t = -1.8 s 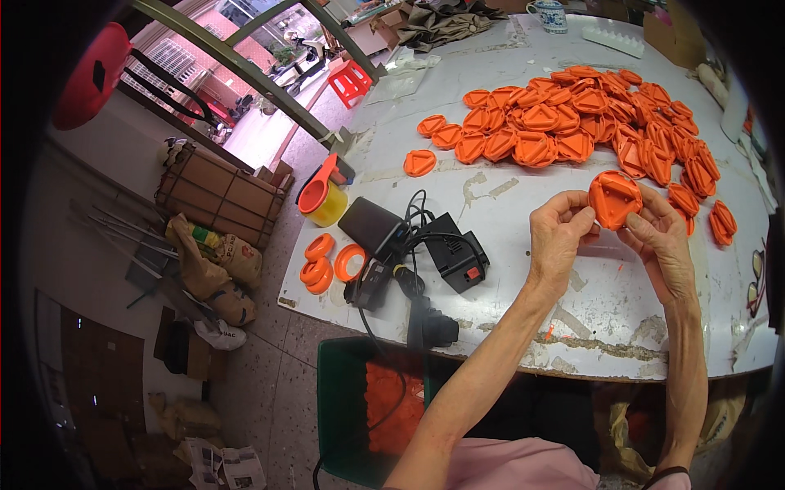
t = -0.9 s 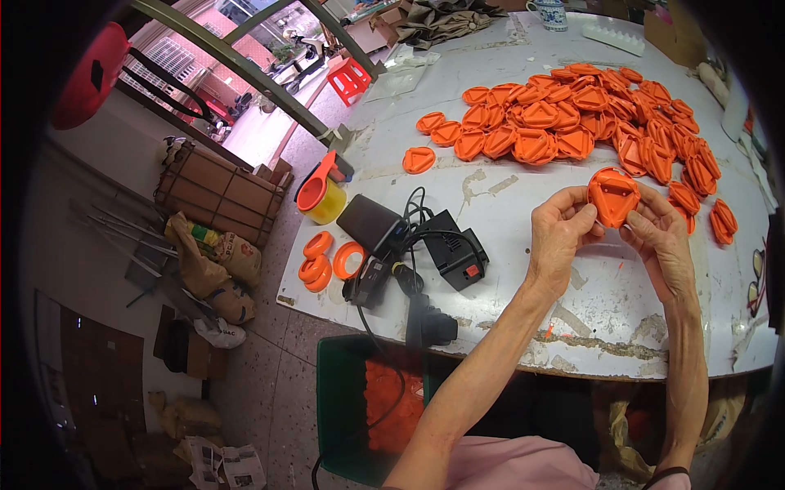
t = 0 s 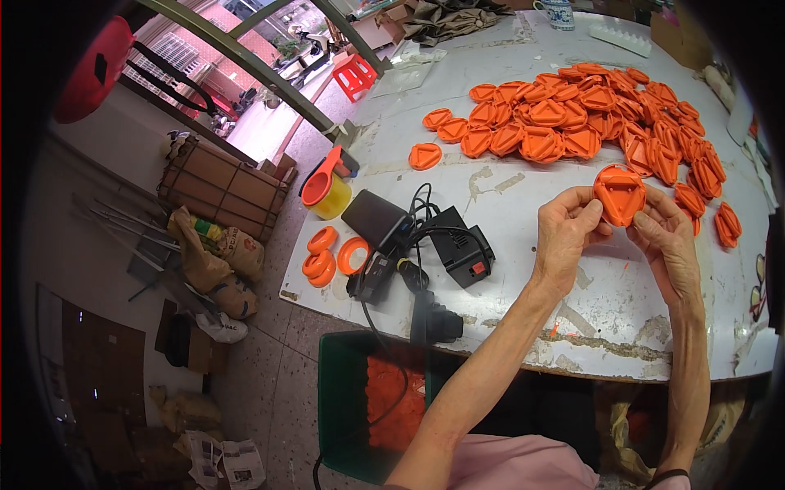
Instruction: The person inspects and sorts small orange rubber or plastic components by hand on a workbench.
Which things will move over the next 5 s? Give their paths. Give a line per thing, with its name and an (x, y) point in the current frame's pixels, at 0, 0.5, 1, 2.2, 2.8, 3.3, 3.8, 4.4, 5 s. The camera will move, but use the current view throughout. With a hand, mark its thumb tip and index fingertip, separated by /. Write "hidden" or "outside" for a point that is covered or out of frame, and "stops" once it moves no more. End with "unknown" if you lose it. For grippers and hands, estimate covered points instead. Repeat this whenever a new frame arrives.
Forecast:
orange round plastic piece with triangular ridge: (619, 196) (618, 194) (620, 196) (595, 199) (601, 200) (602, 202) (605, 203) (613, 210) (614, 210)
left hand: (598, 201)/(606, 195) (598, 200)/(606, 195) (601, 204)/(607, 197) (582, 212)/(581, 198) (587, 215)/(587, 206) (590, 217)/(592, 208) (597, 220)/(597, 211) (609, 233)/(610, 223) (606, 237)/(608, 224)
right hand: (638, 214)/(634, 189) (637, 215)/(633, 190) (641, 215)/(636, 191) (630, 208)/(619, 192) (626, 209)/(619, 191) (628, 208)/(619, 192) (628, 208)/(619, 195) (633, 209)/(621, 196) (625, 209)/(617, 191)

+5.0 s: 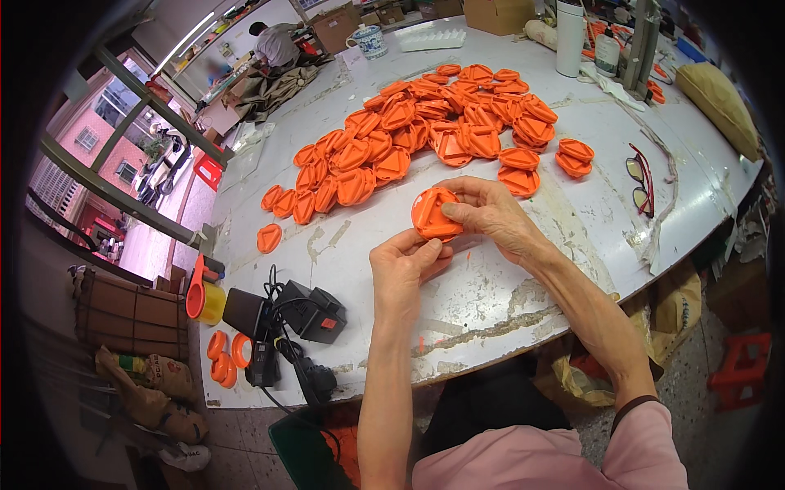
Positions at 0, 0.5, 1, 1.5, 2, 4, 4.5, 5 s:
orange round plastic piece with triangular ridge: (437, 214) (477, 243) (614, 363) hidden hidden hidden hidden hidden
orange round plastic piece with triangular ridge: (482, 140) (482, 140) (482, 140) (482, 140) (460, 151) (409, 223) (404, 221) (403, 219)
left hand: (438, 242)/(439, 229) (426, 239)/(427, 230) (435, 238)/(436, 228) (418, 230)/(416, 222) (429, 231)/(430, 219) (398, 219)/(408, 212) (389, 219)/(402, 207) (394, 223)/(401, 205)
right hand: (442, 209)/(435, 195) (486, 242)/(472, 220) (617, 362)/(613, 347) (530, 255)/(512, 230) (474, 172)/(468, 151) (436, 231)/(415, 192) stops

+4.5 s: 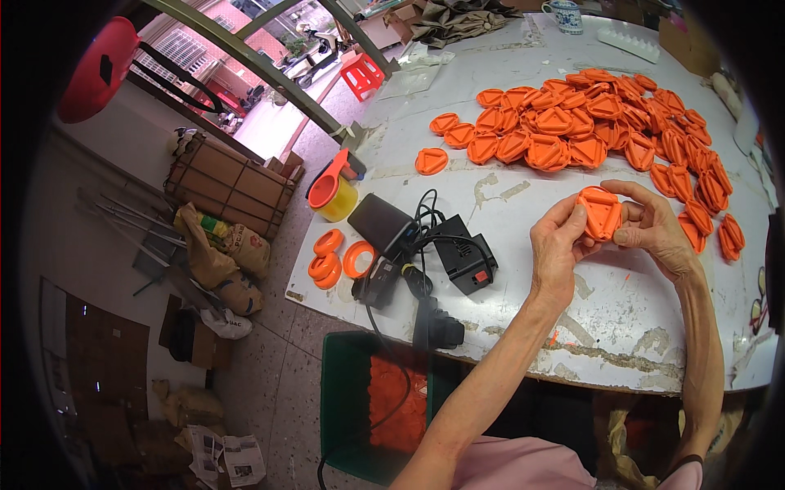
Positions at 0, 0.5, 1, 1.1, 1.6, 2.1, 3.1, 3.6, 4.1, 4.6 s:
left hand: (580, 203)/(590, 196) (583, 209)/(589, 194) (584, 209)/(593, 196) (583, 208)/(591, 197) (582, 208)/(590, 196) (586, 210)/(591, 196) (566, 210)/(568, 192) (567, 220)/(565, 194) (566, 220)/(564, 199) (572, 227)/(567, 201)
right hand: (616, 237)/(605, 188) (615, 238)/(606, 187) (614, 255)/(603, 188) (612, 257)/(601, 188) (608, 258)/(602, 193) (604, 252)/(602, 191) (608, 235)/(595, 188) (613, 233)/(595, 188) (610, 223)/(598, 190) (613, 215)/(601, 190)

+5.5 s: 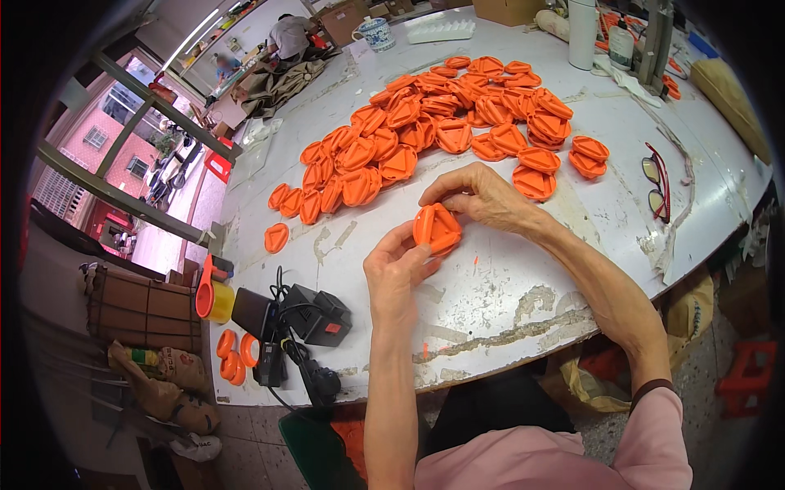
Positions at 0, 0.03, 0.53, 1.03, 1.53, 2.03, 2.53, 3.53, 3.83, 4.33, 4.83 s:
orange round plastic piece with triangular ridge: (437, 229) (437, 229) (428, 231) (419, 226) (424, 222) (426, 223) (429, 228) hidden hidden hidden hidden
orange round plastic piece with triangular ridge: (538, 160) (538, 160) (538, 160) (538, 160) (538, 160) (538, 160) (538, 160) (538, 160) (543, 163) (474, 201) (495, 197)
orange round plastic piece with triangular ridge: (534, 183) (534, 183) (534, 183) (534, 183) (534, 183) (534, 183) (534, 183) (534, 183) (533, 184) (475, 226) (493, 242)
left hand: (426, 243)/(421, 223) (424, 242)/(421, 224) (403, 235)/(408, 227) (391, 233)/(399, 225) (405, 234)/(409, 225) (407, 235)/(407, 224) (410, 237)/(406, 223) (412, 235)/(406, 220) (422, 233)/(411, 215) (432, 236)/(426, 215) (442, 239)/(436, 218)
right hand: (445, 208)/(427, 204) (446, 208)/(427, 205) (437, 206)/(421, 197) (438, 222)/(420, 204) (441, 215)/(422, 200) (439, 211)/(422, 198) (439, 215)/(423, 201) (605, 361)/(597, 353) (546, 191)/(534, 162) (480, 239)/(466, 208) (512, 208)/(493, 194)

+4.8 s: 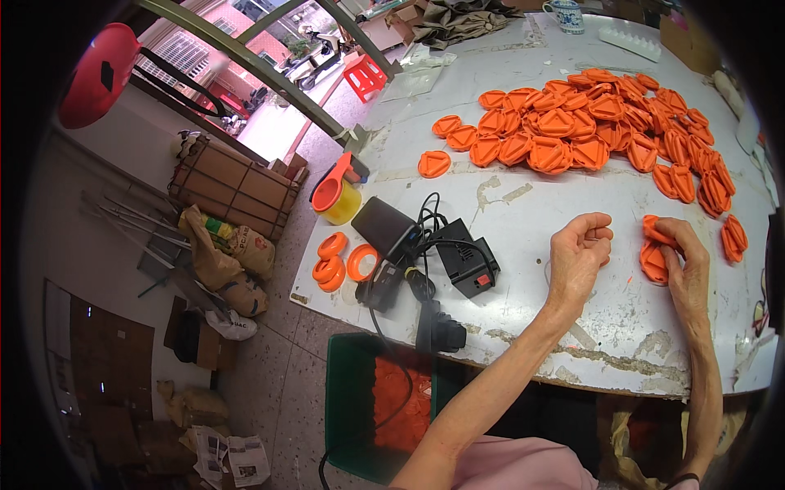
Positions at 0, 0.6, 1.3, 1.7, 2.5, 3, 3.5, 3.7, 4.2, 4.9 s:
orange round plastic piece with triangular ridge: (655, 229) (639, 240) (640, 241) (641, 238) (639, 234) (637, 232) (633, 228) (632, 226) (636, 232) (613, 229)
left hand: (606, 243)/(607, 221) (626, 248)/(625, 229) (628, 246)/(630, 238) (629, 244)/(630, 238) (628, 244)/(630, 236) (623, 245)/(625, 232) (619, 241)/(621, 229) unknown
right hand: (669, 248)/(660, 226) (655, 248)/(649, 225) (657, 252)/(658, 216) (658, 251)/(656, 215) (658, 245)/(654, 217) (657, 247)/(653, 219) (657, 247)/(650, 222) (658, 247)/(651, 221) (660, 248)/(655, 224) (651, 247)/(641, 225)

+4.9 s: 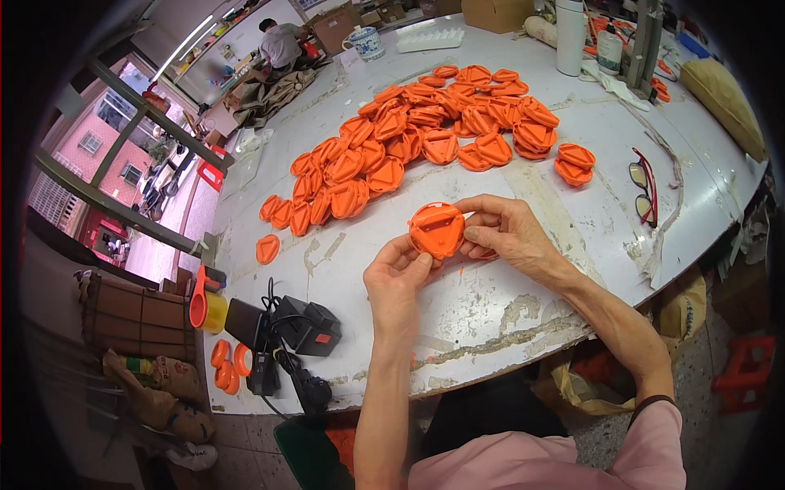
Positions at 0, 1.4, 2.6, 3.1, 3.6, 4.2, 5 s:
left hand: (428, 251)/(425, 234) (412, 242)/(414, 230) (403, 240)/(411, 229) (406, 240)/(413, 230) (412, 244)/(415, 232) (422, 248)/(418, 233) (447, 265)/(443, 243)
right hand: (471, 230)/(454, 214) (463, 240)/(450, 214) (462, 263)/(440, 218) (467, 254)/(447, 217) (470, 244)/(452, 214) stops

